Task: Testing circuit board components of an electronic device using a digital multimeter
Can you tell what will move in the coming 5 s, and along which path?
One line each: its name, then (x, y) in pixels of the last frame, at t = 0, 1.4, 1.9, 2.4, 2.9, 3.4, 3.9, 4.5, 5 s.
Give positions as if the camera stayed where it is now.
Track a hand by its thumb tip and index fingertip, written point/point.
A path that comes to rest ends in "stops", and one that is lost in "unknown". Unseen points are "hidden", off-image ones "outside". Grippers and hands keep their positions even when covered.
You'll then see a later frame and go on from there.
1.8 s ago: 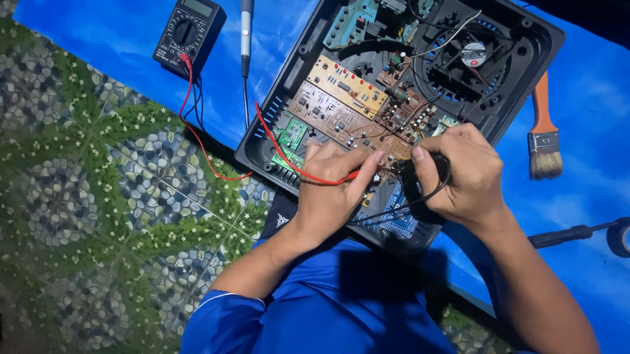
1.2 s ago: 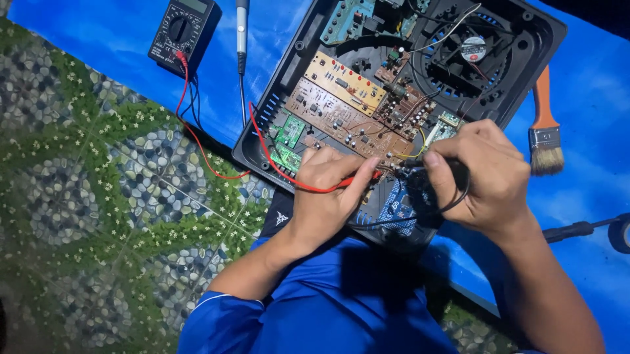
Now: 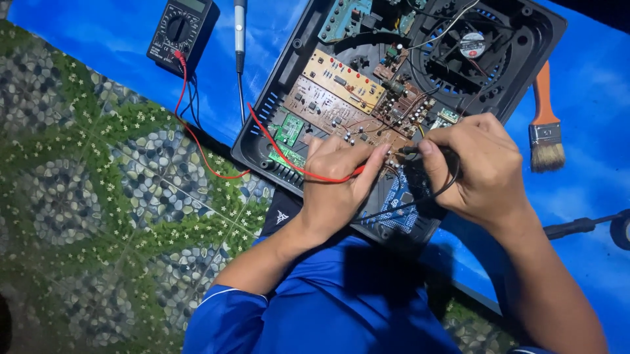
red multimeter probe: (362, 168) (365, 165) (364, 166) (367, 166) (375, 168) stops
left hand: (385, 150)/(373, 166) (387, 148)/(375, 164) (388, 149)/(377, 164) (391, 149)/(381, 161) (399, 150)/(392, 157) (399, 149)/(392, 155) (398, 149)/(388, 161) (397, 148)/(382, 166) (399, 150)/(395, 154)

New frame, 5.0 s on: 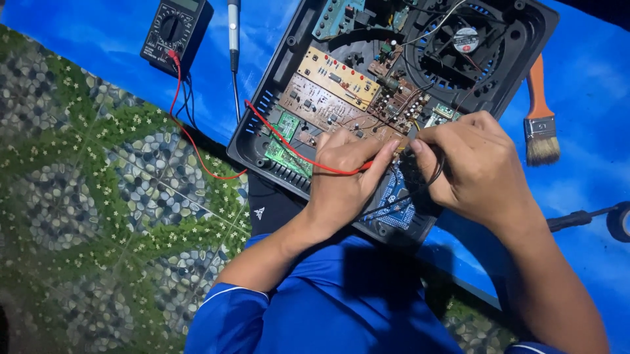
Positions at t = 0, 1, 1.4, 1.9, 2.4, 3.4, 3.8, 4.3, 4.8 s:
red multimeter probe: (371, 164) (345, 163) (354, 163) (355, 164) (355, 163) (332, 164) (331, 172) (346, 185) (357, 189)
black multimeter probe: (426, 148) (422, 151) (419, 150) (421, 148) (417, 149) (420, 147) (421, 151) (416, 157) (412, 158)
left hand: (394, 147)/(390, 151) (371, 144)/(365, 152) (378, 144)/(366, 159) (379, 144)/(369, 160) (378, 145)/(367, 161) (355, 144)/(346, 158) (355, 152)/(349, 162) (371, 167)/(365, 176) (380, 167)/(370, 182)
right hand: (418, 144)/(421, 143) (414, 147)/(415, 145) (409, 148)/(411, 145) (411, 145)/(414, 140) (407, 146)/(410, 143) (412, 142)/(415, 142) (412, 146)/(415, 143) (407, 154)/(408, 149) (402, 156)/(404, 151)

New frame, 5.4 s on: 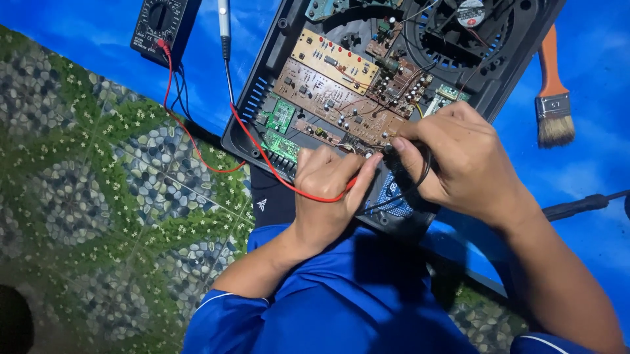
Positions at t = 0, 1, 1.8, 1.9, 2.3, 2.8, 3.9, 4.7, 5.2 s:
red multimeter probe: (354, 181) (351, 182) (350, 166) (350, 159) (343, 138) (339, 136) (343, 137) stops
left hand: (377, 159)/(366, 172) (375, 160)/(368, 171) (373, 142)/(365, 154) (372, 136)/(359, 153) (368, 111)/(357, 133) (361, 108)/(362, 113) (367, 110)/(365, 111) (366, 110)/(366, 110) (368, 112)/(369, 106)

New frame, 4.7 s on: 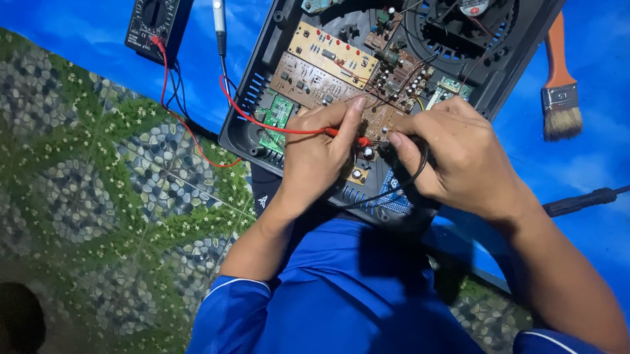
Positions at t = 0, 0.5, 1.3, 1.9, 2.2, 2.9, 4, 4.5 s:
left hand: (362, 106)/(362, 106) (364, 108)/(365, 101) (358, 109)/(344, 139) (358, 113)/(347, 140) (358, 113)/(348, 139) (357, 113)/(358, 118) (359, 112)/(348, 138) (357, 113)/(347, 138)

